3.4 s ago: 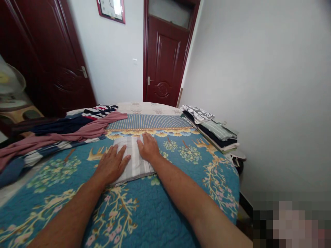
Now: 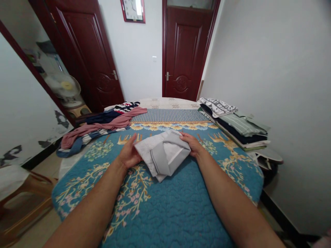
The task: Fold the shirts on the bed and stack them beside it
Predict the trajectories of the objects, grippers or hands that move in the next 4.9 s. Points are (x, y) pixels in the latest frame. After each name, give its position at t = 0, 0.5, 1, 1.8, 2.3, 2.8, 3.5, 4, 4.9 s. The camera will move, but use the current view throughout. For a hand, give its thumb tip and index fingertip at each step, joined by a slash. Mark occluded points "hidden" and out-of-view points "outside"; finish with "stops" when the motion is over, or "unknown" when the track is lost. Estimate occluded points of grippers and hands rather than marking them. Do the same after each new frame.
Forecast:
light gray striped polo shirt: (162, 154) (162, 159) (153, 143) (157, 142) (168, 146) (167, 145) (167, 147) stops
right hand: (179, 138)/(177, 134) (177, 139)/(174, 134) (176, 136)/(177, 140) (171, 136)/(172, 131) (178, 133)/(177, 129) (180, 147)/(180, 136) (171, 145)/(178, 137) (171, 146)/(178, 136) (168, 148)/(179, 136)

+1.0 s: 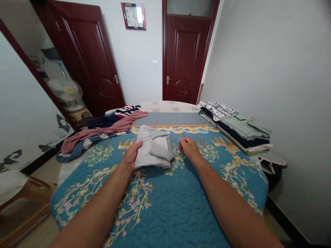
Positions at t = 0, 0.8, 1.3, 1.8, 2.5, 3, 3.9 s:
light gray striped polo shirt: (154, 147) (158, 146) (169, 151) (169, 149) (169, 152) stops
left hand: (145, 143)/(145, 136) (132, 137)/(146, 137) (151, 140)/(151, 139) (154, 154)/(153, 143) (164, 153)/(163, 143) (163, 152)/(159, 142) (163, 154)/(166, 148)
right hand: (177, 140)/(178, 144) (173, 140)/(174, 135) (179, 138)/(178, 133) (182, 151)/(181, 140) (172, 150)/(179, 141) (173, 150)/(180, 140) (169, 152)/(180, 140)

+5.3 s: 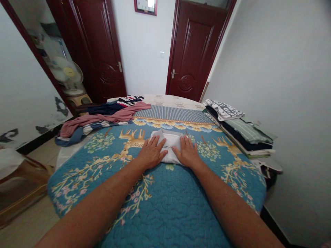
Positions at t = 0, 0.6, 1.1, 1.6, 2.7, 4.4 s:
left hand: (167, 152)/(166, 140) (155, 142)/(154, 134) (153, 140)/(150, 135) (163, 138)/(161, 136) (161, 139)/(160, 131) (159, 142)/(160, 133)
right hand: (174, 148)/(181, 138) (178, 145)/(185, 137) (193, 141)/(190, 143) (188, 146)/(187, 150) (187, 142)/(187, 146) (183, 137)/(179, 137)

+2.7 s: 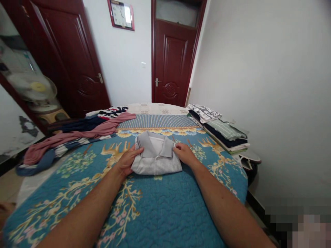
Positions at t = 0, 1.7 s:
right hand: (174, 149)/(174, 152) (168, 144)/(164, 145)

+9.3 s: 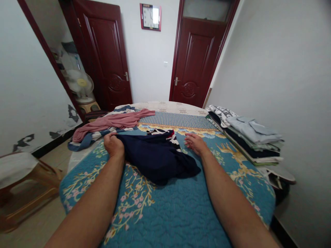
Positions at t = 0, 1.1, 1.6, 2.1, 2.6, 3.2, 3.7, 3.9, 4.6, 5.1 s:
navy shirt with white and red stripes: (155, 155) (169, 153) (157, 151) (157, 152) (167, 147) (170, 140) stops
left hand: (114, 137)/(118, 134) (144, 147)/(143, 142) (120, 132)/(118, 129) (154, 155)/(153, 147) (155, 151)/(155, 147) (147, 136)/(148, 135) (161, 159)/(161, 150) (155, 144)/(156, 145) (142, 137)/(142, 134) (153, 156)/(153, 146)
right hand: (186, 136)/(184, 135) (199, 131)/(204, 130) (185, 141)/(185, 144) (188, 135)/(188, 135) (203, 134)/(205, 132) (219, 132)/(218, 131) (221, 135)/(221, 134) (222, 135)/(221, 134) (217, 135)/(219, 134) (213, 135)/(214, 133)

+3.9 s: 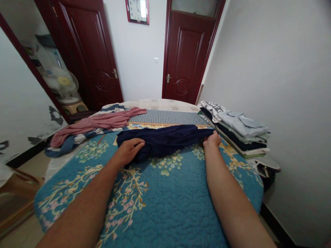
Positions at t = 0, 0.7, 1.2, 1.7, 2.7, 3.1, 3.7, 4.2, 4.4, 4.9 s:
left hand: (145, 144)/(146, 145) (131, 137)/(131, 134) (143, 156)/(144, 146) (132, 137)/(132, 139) (145, 163)/(142, 166) (131, 132)/(129, 136) (148, 151)/(142, 142) (129, 140)/(131, 137) (127, 139)/(129, 136) (124, 145)/(131, 136)
right hand: (213, 131)/(213, 130) (209, 131)/(210, 130) (205, 131)/(206, 129) (205, 129)/(208, 129) unknown

